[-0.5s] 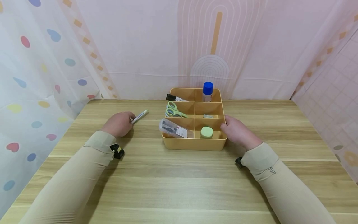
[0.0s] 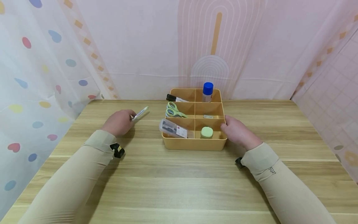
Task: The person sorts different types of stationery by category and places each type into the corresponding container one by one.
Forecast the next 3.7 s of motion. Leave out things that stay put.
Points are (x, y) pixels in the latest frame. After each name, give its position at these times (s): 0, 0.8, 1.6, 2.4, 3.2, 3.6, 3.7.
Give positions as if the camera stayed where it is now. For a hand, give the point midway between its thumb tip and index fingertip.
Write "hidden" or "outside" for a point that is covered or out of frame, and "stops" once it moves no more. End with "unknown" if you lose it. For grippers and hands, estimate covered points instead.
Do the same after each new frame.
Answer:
clear pen with a light green tip: (139, 114) (142, 108) (148, 100) (162, 93) (174, 94) (177, 96) (178, 96)
left hand: (128, 119) (129, 113) (136, 106) (148, 97) (158, 95) (160, 98) (161, 98)

